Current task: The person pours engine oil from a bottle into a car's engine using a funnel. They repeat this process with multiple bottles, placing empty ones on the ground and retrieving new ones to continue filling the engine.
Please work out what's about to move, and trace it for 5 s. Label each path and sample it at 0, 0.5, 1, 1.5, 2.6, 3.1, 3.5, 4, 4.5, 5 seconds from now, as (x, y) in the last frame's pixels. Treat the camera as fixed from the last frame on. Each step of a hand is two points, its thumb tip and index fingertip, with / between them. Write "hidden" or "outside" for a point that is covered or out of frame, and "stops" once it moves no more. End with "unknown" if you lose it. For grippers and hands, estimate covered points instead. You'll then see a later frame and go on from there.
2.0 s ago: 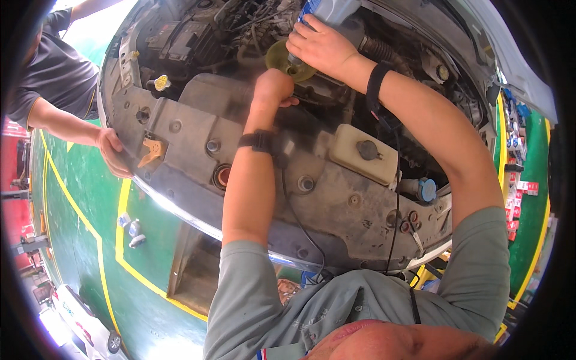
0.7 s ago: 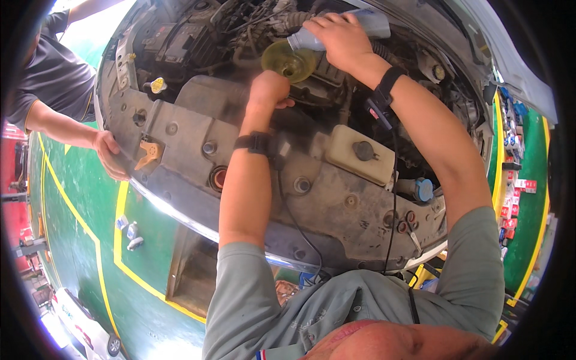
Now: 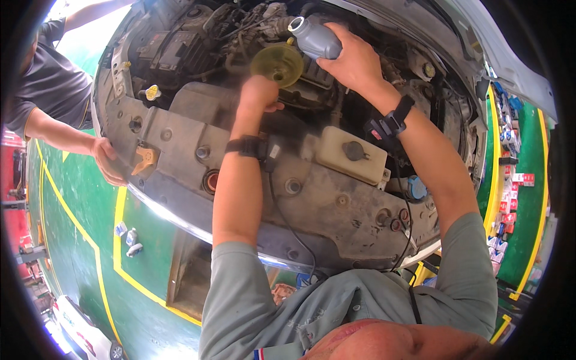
grey oil bottle with blue label: (320, 41) (331, 56) (351, 73) (422, 107) (463, 276) (454, 304) (448, 304) (425, 313) (407, 321) (390, 321)
small grey bottle cap: hidden hidden hidden hidden (479, 243) (479, 290) (450, 313) (412, 331) (389, 336) (356, 335)
left hand: (270, 87)/(275, 95) (269, 86)/(274, 92) (263, 83)/(251, 85) (263, 63)/(252, 67) (476, 263)/(483, 221) (478, 306)/(478, 276) (446, 319)/(461, 294) (419, 327)/(425, 310) (387, 338)/(399, 324) (369, 329)/(369, 321)
right hand: (323, 58)/(327, 26) (331, 70)/(340, 36) (348, 76)/(361, 42) (425, 124)/(444, 80) (468, 288)/(481, 236) (449, 309)/(459, 269) (442, 310)/(454, 278) (418, 318)/(434, 290) (402, 328)/(412, 304) (392, 331)/(401, 310)

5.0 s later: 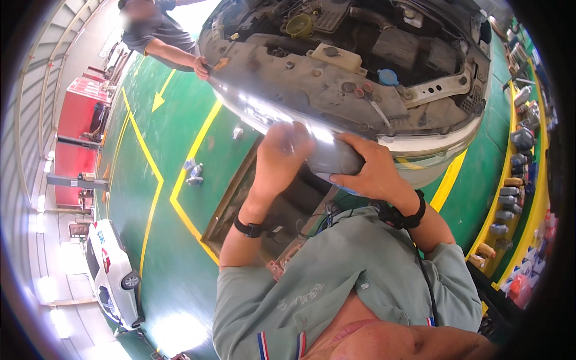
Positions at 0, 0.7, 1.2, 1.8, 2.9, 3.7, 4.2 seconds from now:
grey oil bottle with blue label: (333, 156) (329, 146) (289, 163) (265, 234) (259, 251) (203, 181) (187, 151)
small grey bottle cap: (290, 142) (329, 87) (294, 98) (255, 220) (253, 218) (219, 172) (197, 144)
left hand: (306, 148)/(304, 131) (269, 173)/(262, 148) (258, 239)/(263, 218) (261, 252)/(263, 233) (239, 274)/(233, 265) (231, 285)/(234, 281) (226, 272)/(226, 270)
right hand: (336, 177)/(341, 137) (340, 121)/(335, 117) (295, 152)/(293, 141) (274, 198)/(290, 195) (227, 222)/(238, 224) (201, 172)/(212, 178) (187, 144)/(192, 147)

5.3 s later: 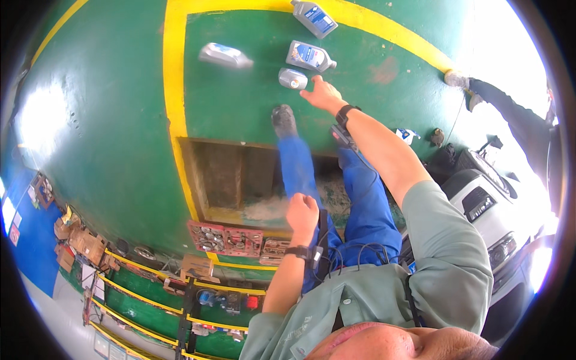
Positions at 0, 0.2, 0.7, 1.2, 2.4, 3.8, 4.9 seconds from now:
grey oil bottle with blue label: (224, 56) (191, 25) (191, 25) (191, 25) (191, 25) hidden hidden
grey oil bottle with blue label: (292, 79) (289, 77) (302, 113) (321, 189) (411, 269) (494, 219) (492, 224)
grey oil bottle with blue label: (310, 57) (310, 57) (310, 57) (310, 57) (445, 213) (400, 300) (460, 284)
small grey bottle cap: (248, 63) (213, 21) (213, 21) (213, 21) (213, 21) hidden hidden
left hand: (309, 197)/(306, 200) (302, 193)/(298, 200) (301, 180)/(284, 169) (322, 209)/(315, 181) (390, 297)/(411, 249) (503, 222)/(494, 214) (500, 227)/(492, 219)
right hand: (302, 92)/(314, 79) (291, 92)/(297, 71) (319, 123)/(319, 104) (309, 67)/(319, 42) (456, 219)/(438, 201) (390, 310)/(392, 294) (457, 276)/(452, 286)

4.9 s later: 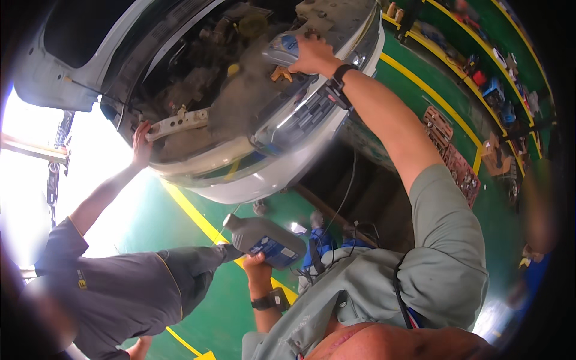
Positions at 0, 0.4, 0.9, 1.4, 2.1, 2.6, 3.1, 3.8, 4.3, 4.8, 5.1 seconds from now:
grey oil bottle with blue label: (267, 241) (277, 240) (398, 233) (460, 216) (439, 220) (422, 231) (383, 222) (370, 199) (366, 197) stops
grey oil bottle with blue label: (286, 50) (340, 61) (340, 61) (340, 61) hidden hidden hidden hidden hidden hidden hidden
dark cloth rag: hidden hidden hidden hidden hidden hidden hidden hidden (256, 227) (317, 236) (309, 241)
left hand: (261, 254)/(259, 233) (267, 255)/(267, 232) (379, 259)/(380, 229) (327, 157)/(315, 136) (292, 130)/(294, 116) unknown
right hand: (291, 69)/(296, 37) (318, 118)/(326, 84) (401, 258)/(411, 224) (466, 215)/(474, 209) (444, 219)/(453, 210) (423, 231)/(430, 222) (384, 224)/(391, 215) (372, 202)/(378, 190) (368, 199)/(372, 188) stops

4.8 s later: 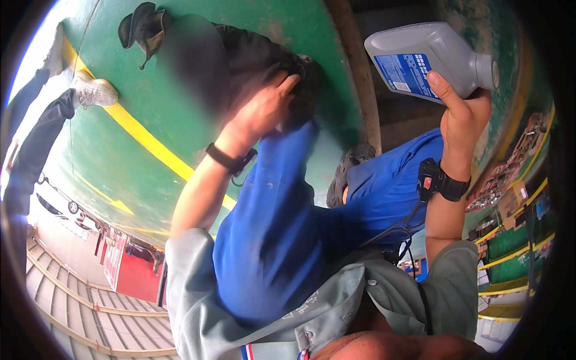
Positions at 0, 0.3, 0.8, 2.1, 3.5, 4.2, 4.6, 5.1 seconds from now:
grey oil bottle with blue label: (428, 62) (429, 65) (436, 62) (440, 71) (434, 63) stops
dark cloth rag: (236, 70) (225, 71) (229, 52) (228, 60) (217, 46) (226, 42) (220, 38) (247, 39)
left hand: (291, 97)/(296, 80) (274, 96)/(274, 91) (293, 63)/(291, 54) (268, 103)/(261, 101) (269, 75)/(274, 64) (274, 76)/(275, 62) (245, 69)/(251, 52) (281, 74)/(279, 65)
right hand: (438, 71)/(456, 54) (441, 73)/(459, 57) (441, 75)/(463, 57) (452, 79)/(469, 64) (448, 72)/(465, 56) (447, 75)/(463, 57) stops

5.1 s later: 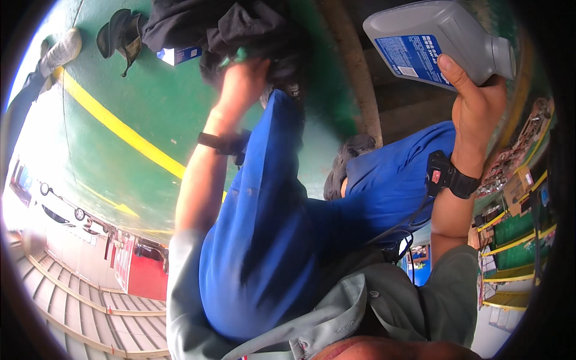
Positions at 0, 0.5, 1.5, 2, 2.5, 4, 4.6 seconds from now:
grey oil bottle with blue label: (434, 45) (439, 47) (432, 46) (446, 56) (460, 72) hidden hidden
dark cloth rag: (229, 34) (233, 35) (236, 31) (207, 37) (174, 53) hidden hidden
left hand: (268, 67)/(266, 58) (274, 79)/(264, 70) (277, 58)/(265, 53) (174, 74)/(171, 80) (137, 115)/(129, 114) unknown
right hand: (446, 58)/(464, 34) (450, 58)/(468, 37) (443, 60)/(463, 34) (457, 71)/(479, 51) (470, 96)/(488, 67) unknown

